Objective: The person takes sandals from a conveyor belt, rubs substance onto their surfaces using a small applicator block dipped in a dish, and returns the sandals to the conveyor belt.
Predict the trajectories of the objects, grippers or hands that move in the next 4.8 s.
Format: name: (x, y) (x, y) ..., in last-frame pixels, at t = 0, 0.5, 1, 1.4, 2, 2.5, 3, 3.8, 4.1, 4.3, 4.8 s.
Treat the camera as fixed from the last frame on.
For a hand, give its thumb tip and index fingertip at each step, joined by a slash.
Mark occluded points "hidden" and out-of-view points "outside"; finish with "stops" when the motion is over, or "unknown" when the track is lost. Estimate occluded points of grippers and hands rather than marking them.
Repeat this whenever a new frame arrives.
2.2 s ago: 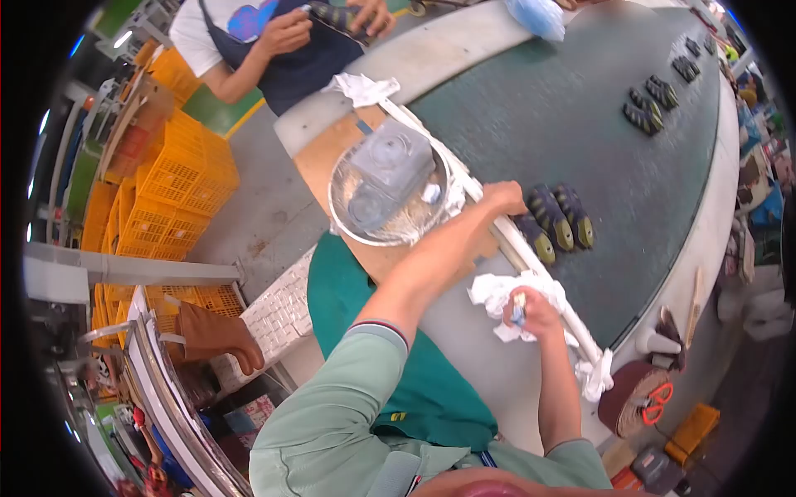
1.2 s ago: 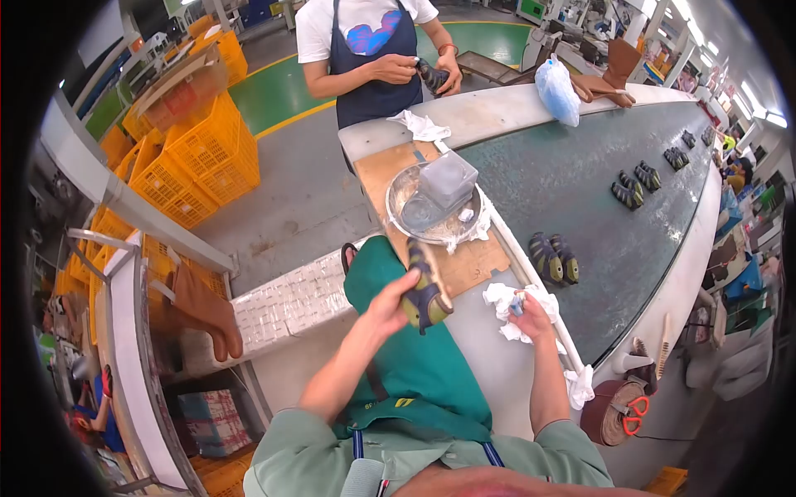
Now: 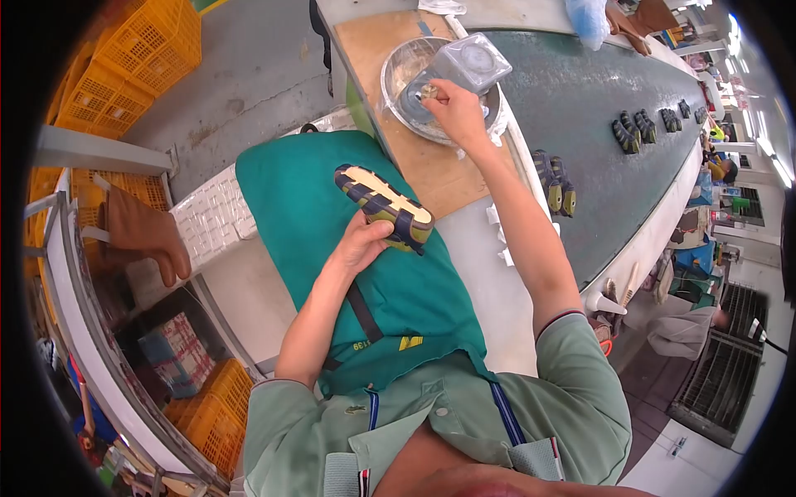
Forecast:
navy and olive sandal: (384, 207) (409, 194) (531, 262) (541, 278) (531, 274) (511, 255) (492, 229) (510, 281) (513, 295) (507, 287) (488, 265)
small cloth-tipped applicator block: (425, 93) (471, 122) (562, 172) (551, 170) (550, 198) (549, 218) (556, 224) (560, 207) (556, 202) (545, 211) (519, 249)
left hand: (390, 224)/(403, 198) (428, 218)/(414, 167) (476, 215)/(516, 198) (486, 224)/(527, 209) (480, 221)/(520, 205) (456, 208)/(503, 188) (451, 223)/(477, 177) (487, 292)/(491, 215) (502, 281)/(497, 224) (495, 257)/(493, 228) (476, 217)/(474, 216)
right hand: (428, 104)/(437, 83) (483, 120)/(480, 114) (568, 188)/(577, 151) (558, 187)/(563, 148) (554, 217)/(561, 177) (555, 232)/(564, 192) (558, 239)/(568, 203) (559, 226)/(574, 192) (558, 219)/(572, 190) (546, 226)/(564, 197) (524, 262)/(534, 232)

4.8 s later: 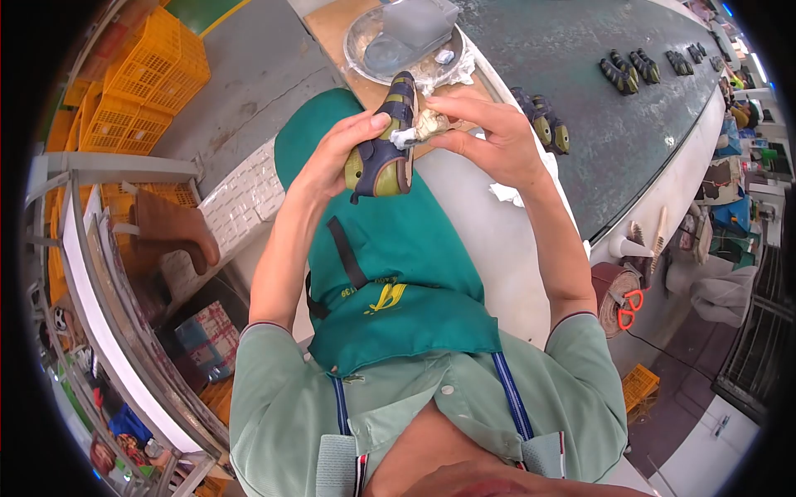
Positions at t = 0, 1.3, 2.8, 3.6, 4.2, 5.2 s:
navy and olive sandal: (386, 143) (339, 104) (232, 222) (126, 357) hidden hidden
small cloth-tipped applicator block: (423, 127) (421, 119) (313, 130) (322, 141) (497, 158) (516, 173)
left hand: (384, 112)/(403, 123) (354, 116)/(341, 80) (268, 219)/(247, 200) (178, 273)/(182, 277) (381, 143)/(377, 147) (403, 154)/(399, 156)
right hand: (440, 143)/(429, 103) (429, 130)/(431, 99) (321, 138)/(311, 100) (329, 145)/(328, 116) (505, 159)/(501, 148) (528, 173)/(514, 161)

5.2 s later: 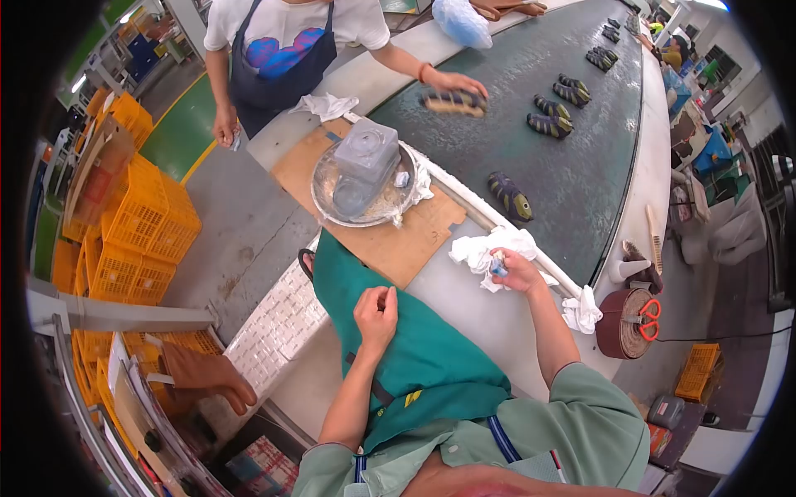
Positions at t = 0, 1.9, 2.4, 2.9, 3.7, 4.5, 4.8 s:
navy and olive sandal: (510, 196) (510, 196) (510, 196) (510, 196) (508, 207) (454, 216) (389, 296)
left hand: (393, 290)/(390, 293) (392, 292)/(388, 294) (392, 292)/(388, 295) (393, 290)/(389, 293) (497, 189)/(481, 184) (464, 262)/(449, 210) (390, 307)/(397, 283)

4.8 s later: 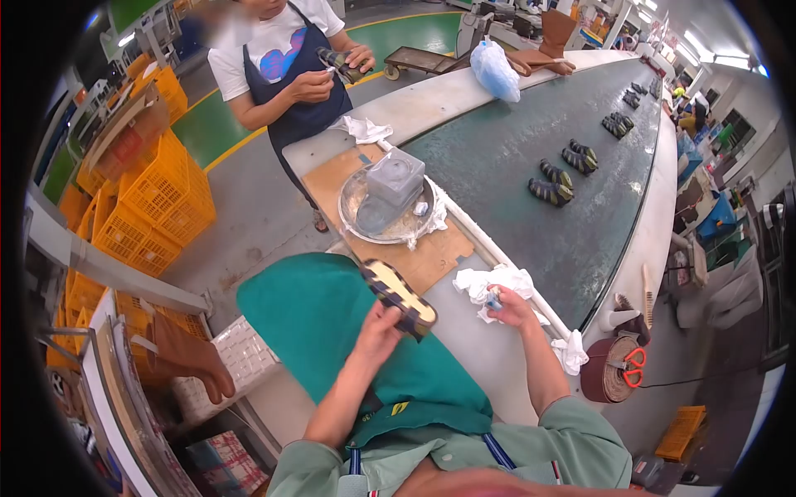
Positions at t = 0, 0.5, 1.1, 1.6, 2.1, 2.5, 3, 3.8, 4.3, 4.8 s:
navy and olive sandal: (399, 298) (382, 295) (376, 298) (382, 299) (380, 295) (381, 297) (380, 281) (401, 281) (409, 285) hidden
small cloth-tipped applicator block: (493, 299) (489, 298) (385, 222) (378, 208) (410, 234) (441, 241) (448, 233) (432, 216) (436, 220) (437, 235)
left hand: (397, 310)/(406, 292) (380, 308)/(394, 290) (376, 313)/(387, 291) (384, 315)/(389, 291) (387, 311)/(393, 287) (396, 313)/(398, 291) (387, 284)/(376, 252) (387, 275)/(401, 247) (399, 279)/(411, 250) unknown
right hand: (501, 296)/(489, 289) (497, 292)/(486, 288) (386, 225)/(389, 213) (375, 211)/(383, 198) (417, 228)/(415, 224) (450, 237)/(447, 236) (460, 228)/(449, 215) (442, 225)/(436, 196) (444, 230)/(439, 202) (447, 244)/(440, 215)

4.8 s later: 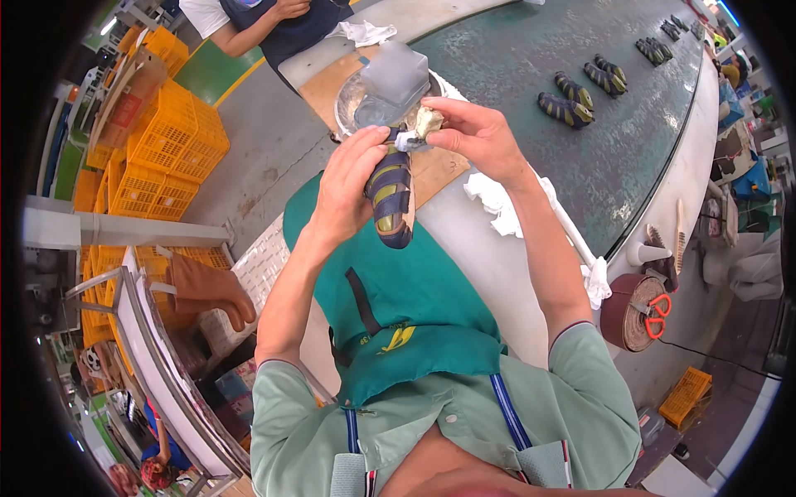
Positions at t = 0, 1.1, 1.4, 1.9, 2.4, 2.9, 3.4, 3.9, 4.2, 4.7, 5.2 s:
navy and olive sandal: hidden (388, 173) (388, 177) (375, 202) (366, 192) (365, 193) (334, 179) (317, 178) (280, 178) (263, 317) hidden
small cloth-tipped applicator block: (422, 127) (408, 136) (409, 126) (404, 129) (392, 172) (400, 188) (385, 164) (382, 169) (350, 170) (347, 159) (323, 163)
right hand: (434, 137)/(424, 103) (426, 150)/(408, 113) (425, 140)/(408, 103) (421, 140)/(407, 108) (410, 180)/(390, 148) (420, 199)/(399, 165) (395, 179)/(390, 140) (390, 180)/(387, 147) (359, 171)/(362, 156) (352, 161)/(353, 152) (325, 165)/(326, 153)

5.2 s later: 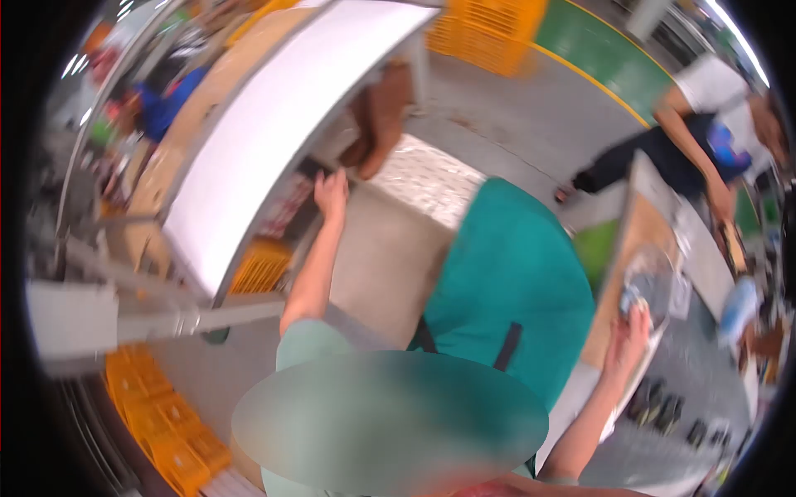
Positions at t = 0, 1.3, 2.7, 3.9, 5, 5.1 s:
navy and olive sandal: (641, 399) (641, 399) (607, 376) (606, 349) (640, 391) (639, 393)
small cloth-tipped applicator block: (634, 302) (603, 419) (601, 415) (651, 288) (677, 382) (677, 382)
left hand: (339, 175)/(325, 172) (650, 397)/(645, 393) (594, 392)/(603, 383) (595, 368)/(608, 356) (636, 378)/(666, 378) (636, 380)/(667, 381)
right hand: (637, 309)/(641, 300) (605, 426)/(608, 410) (603, 421)/(606, 408) (648, 293)/(658, 288) (674, 391)/(687, 375) (673, 392)/(686, 376)

